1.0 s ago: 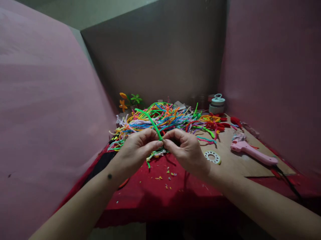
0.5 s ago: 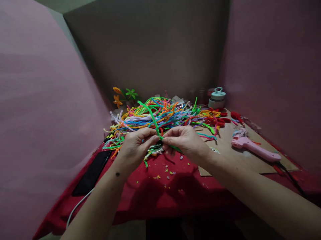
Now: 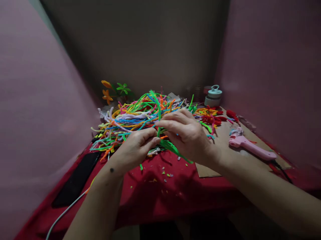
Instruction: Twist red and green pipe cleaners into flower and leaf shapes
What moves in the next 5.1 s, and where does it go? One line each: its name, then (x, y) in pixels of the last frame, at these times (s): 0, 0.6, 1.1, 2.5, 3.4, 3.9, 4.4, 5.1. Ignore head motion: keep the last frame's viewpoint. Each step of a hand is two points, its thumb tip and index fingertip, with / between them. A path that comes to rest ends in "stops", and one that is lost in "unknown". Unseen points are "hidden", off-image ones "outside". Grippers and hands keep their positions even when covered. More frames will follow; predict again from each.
green pipe cleaner leaf: (167, 143) (163, 151) (174, 152) (160, 143) stops
left hand: (160, 139)/(158, 145) (154, 137)/(153, 145) (160, 134)/(159, 139) (147, 125)/(154, 126) (154, 129)/(155, 136) (162, 137)/(157, 146) stops
right hand: (165, 132)/(157, 131) (158, 141)/(157, 147) (162, 141)/(165, 148) (156, 144)/(157, 149) (159, 150)/(159, 154) (159, 148)/(159, 152) (160, 148)/(160, 152) (162, 149)/(161, 150)

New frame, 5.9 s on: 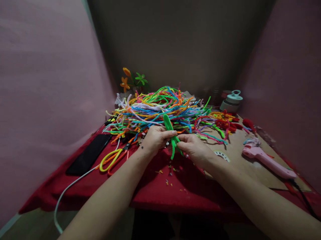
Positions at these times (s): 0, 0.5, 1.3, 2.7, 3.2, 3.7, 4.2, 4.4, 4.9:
left hand: (179, 132)/(172, 138) (178, 132)/(170, 138) (177, 131)/(170, 136) (178, 133)/(172, 138) (169, 123)/(162, 128) (165, 123)/(161, 130) (163, 121)/(156, 126) (165, 121)/(158, 126) (172, 127)/(166, 134)
right hand: (176, 147)/(173, 148) (178, 153)/(169, 144) (173, 146)/(170, 146) (172, 143)/(172, 148) (173, 144)/(175, 148) (171, 143)/(173, 149) (172, 141)/(174, 149) stops

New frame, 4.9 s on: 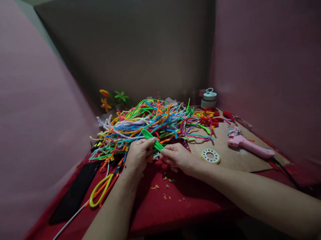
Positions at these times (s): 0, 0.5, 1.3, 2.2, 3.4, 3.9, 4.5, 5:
green pipe cleaner leaf: (154, 142) (153, 140) (163, 151) (161, 141) (165, 142) (152, 152) (170, 149) (168, 149)
left hand: (157, 139)/(152, 147) (161, 140)/(157, 149) (165, 153)/(168, 151) (157, 146)/(158, 146) (161, 148)/(163, 148) (162, 147)/(164, 153) (165, 153)/(170, 152) (164, 151)/(168, 153)
right hand: (159, 151)/(162, 159) (161, 149)/(161, 156) (167, 155)/(170, 159) (171, 130)/(169, 139) (166, 145)/(167, 146) (167, 147)/(168, 152) (172, 147)/(173, 148) (172, 149)/(174, 152)

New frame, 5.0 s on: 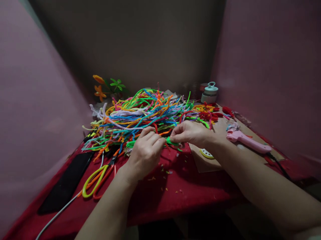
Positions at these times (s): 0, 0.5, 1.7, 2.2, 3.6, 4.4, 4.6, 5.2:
green pipe cleaner leaf: (167, 141) (165, 139) (150, 124) (152, 128) (157, 138) (156, 143) stops
left hand: (162, 143)/(166, 146) (161, 140)/(163, 144) (161, 134)/(160, 137) (157, 133)/(155, 135) (162, 136)/(157, 140) (152, 130)/(148, 137) (150, 129)/(147, 137) (156, 131)/(158, 135)
right hand: (171, 141)/(173, 144) (168, 141)/(163, 137) (164, 137)/(163, 140) (162, 142)/(163, 146) (159, 146)/(158, 153) (159, 151)/(162, 157) (158, 150)/(163, 156) (158, 148)/(165, 157)

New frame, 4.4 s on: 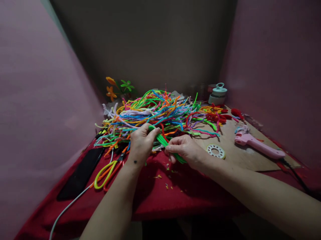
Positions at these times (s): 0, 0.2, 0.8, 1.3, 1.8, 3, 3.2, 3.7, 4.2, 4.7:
green pipe cleaner leaf: (164, 142) (164, 141) (166, 141) (166, 138) (167, 138) (170, 147) (169, 151) (171, 154) (173, 156) (174, 157)
left hand: (159, 130)/(155, 135) (158, 129)/(155, 135) (164, 130)/(165, 135) (165, 131)/(162, 136) (172, 135)/(169, 137) (168, 132)/(162, 138) (169, 134)/(164, 138) (165, 131)/(164, 133) (165, 133)/(164, 136) (165, 131)/(166, 134)
right hand: (166, 150)/(168, 156) (165, 149)/(169, 155) (165, 147)/(171, 156) (165, 143)/(170, 147) (167, 142)/(170, 145) (165, 149)/(165, 154) (165, 146)/(163, 152) (165, 145)/(165, 153) (165, 146)/(166, 153) (166, 148)/(166, 155)

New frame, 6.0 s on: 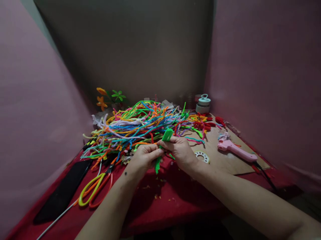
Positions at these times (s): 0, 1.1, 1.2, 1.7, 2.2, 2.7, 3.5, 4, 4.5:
green pipe cleaner leaf: (163, 147) (190, 116) (190, 120) (185, 122) stops
bunch of long green pipe cleaners: hidden hidden hidden hidden hidden (140, 105) (130, 48) (133, 103) (137, 131)
left hand: (165, 150)/(160, 158) (198, 118)/(192, 123) (196, 117)/(193, 121) (134, 114)/(135, 113) (130, 113)/(131, 113) (128, 115)/(129, 108) (133, 118)/(131, 116) (133, 121)/(135, 112) (131, 127)/(140, 125)
right hand: (161, 143)/(161, 145) (157, 153)/(158, 162) unknown

